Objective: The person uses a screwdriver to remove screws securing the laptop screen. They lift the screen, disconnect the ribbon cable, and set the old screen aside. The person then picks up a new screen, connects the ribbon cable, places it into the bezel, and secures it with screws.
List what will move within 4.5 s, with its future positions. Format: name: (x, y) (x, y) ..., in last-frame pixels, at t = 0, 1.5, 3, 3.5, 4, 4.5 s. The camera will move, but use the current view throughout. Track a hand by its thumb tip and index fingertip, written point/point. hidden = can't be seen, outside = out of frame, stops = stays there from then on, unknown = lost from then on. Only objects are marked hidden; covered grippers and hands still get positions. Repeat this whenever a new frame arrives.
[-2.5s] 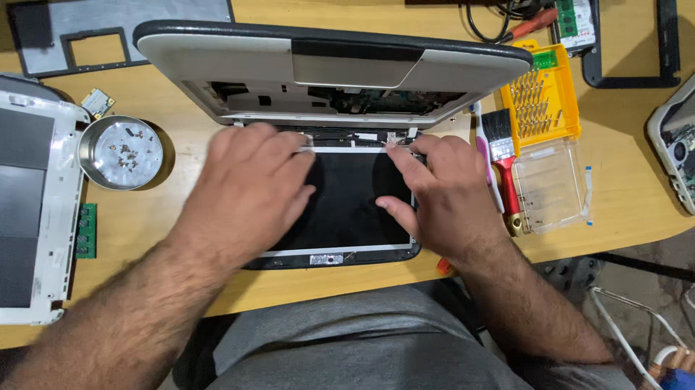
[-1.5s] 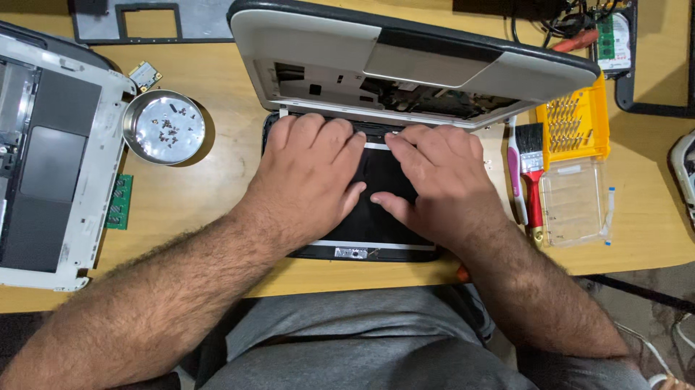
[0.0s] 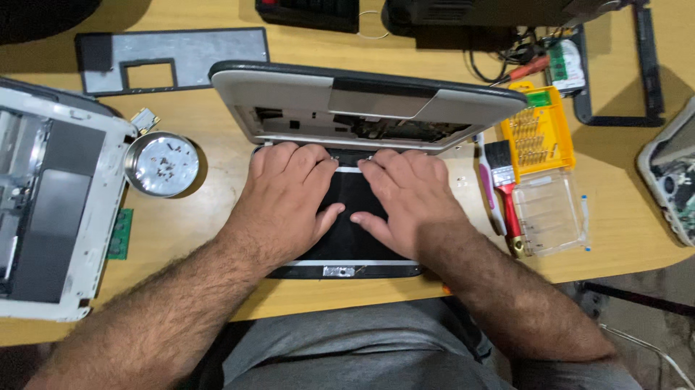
orange-red screwdriver: (446, 289) (446, 289) hidden (464, 269) (531, 247) (503, 194)
left hand: (339, 211)/(333, 165) (353, 218)/(342, 162) (271, 285)/(264, 262) (276, 284)/(266, 258) (279, 287)/(266, 257) (290, 274)/(275, 242)
right hand: (352, 219)/(362, 163) (393, 194)/(407, 152) (406, 273)/(397, 260) (488, 265)/(462, 258) (529, 251)/(559, 253) (500, 199)/(523, 189)

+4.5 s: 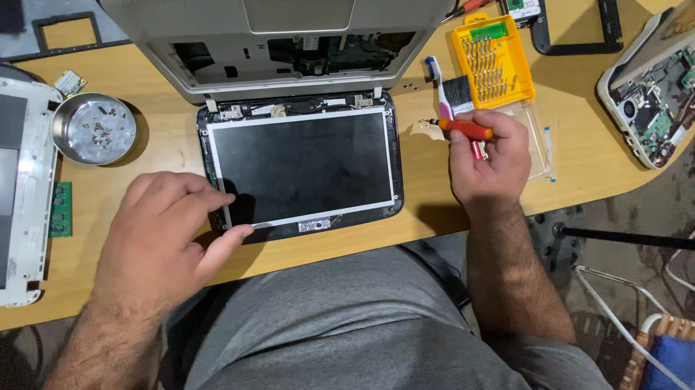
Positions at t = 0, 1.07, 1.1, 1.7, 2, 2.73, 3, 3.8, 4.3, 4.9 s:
orange-red screwdriver: (460, 128) (379, 137) (378, 137) (374, 152) (359, 170) (440, 98) (425, 98) (416, 97) stops
left hand: (247, 230)/(226, 198) (316, 160)/(329, 141) (317, 159)/(327, 142) (323, 162)/(323, 161) (325, 169)/(325, 168) (328, 225)/(338, 178) (317, 210)/(326, 210) (338, 217)/(338, 215) (339, 216)/(338, 214) (327, 212)/(341, 212)
right hand: (458, 132)/(478, 117) (387, 145)/(417, 114) (384, 146)/(414, 116) (384, 161)/(412, 139) (367, 178)/(393, 168) (446, 97)/(475, 86) (420, 105)/(452, 85) (413, 104)/(439, 82) (414, 104)/(440, 83) (413, 106)/(432, 82)

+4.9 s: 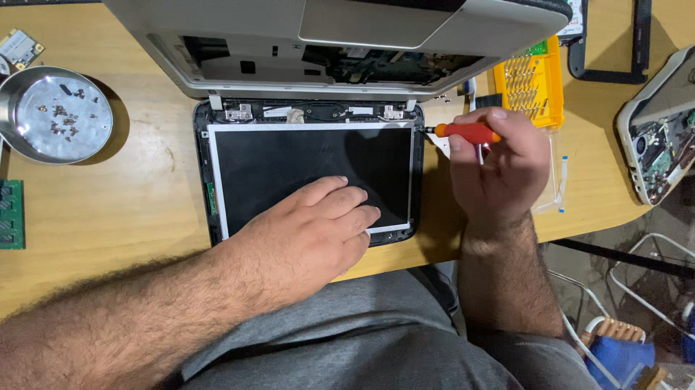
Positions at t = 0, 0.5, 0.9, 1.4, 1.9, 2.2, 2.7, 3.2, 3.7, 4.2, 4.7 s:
left hand: (343, 240)/(356, 239) (344, 239)/(355, 239) (340, 242)/(347, 248) (344, 268)/(360, 240) stops
right hand: (458, 136)/(493, 118) (468, 131)/(492, 122) (469, 117)/(504, 107) (469, 125)/(496, 126) (490, 134)/(496, 141) (484, 136)/(500, 129) (469, 133)/(491, 139) (471, 126)/(507, 132) (478, 131)/(504, 122) (458, 132)/(493, 125) (448, 126)/(504, 124)

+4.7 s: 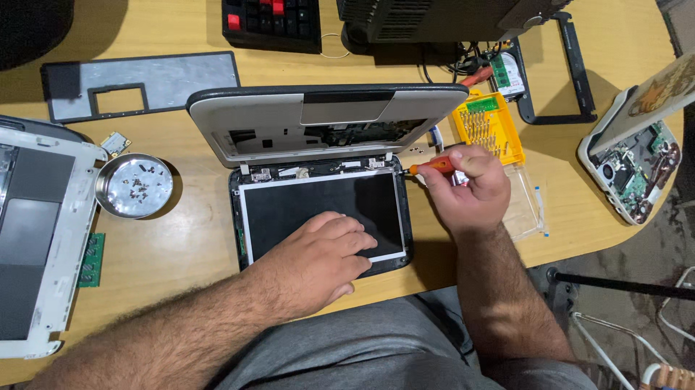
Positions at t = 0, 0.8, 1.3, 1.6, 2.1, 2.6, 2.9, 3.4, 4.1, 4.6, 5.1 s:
orange-red screwdriver: (432, 166) (423, 165) (423, 167) (424, 167) (435, 169) (437, 172) (439, 171) (465, 199) (458, 175) (461, 205) (421, 231)
left hand: (350, 295)/(361, 271) (348, 294)/(362, 269) (347, 293)/(362, 270) (349, 290)/(363, 268) (348, 295)/(362, 268) (348, 296)/(363, 267) (348, 297)/(365, 268) (349, 294)/(363, 268) (352, 290)/(364, 268) (366, 253)/(375, 226) (363, 240)/(369, 234)
right hand: (419, 169)/(456, 162) (418, 173)/(440, 160) (416, 174)/(443, 162) (415, 172)/(440, 159) (427, 174)/(461, 164) (430, 177)/(463, 166) (431, 176)/(464, 165) (466, 201)/(503, 197) (455, 178)/(478, 165) (463, 209)/(500, 201) (432, 241)/(466, 224)

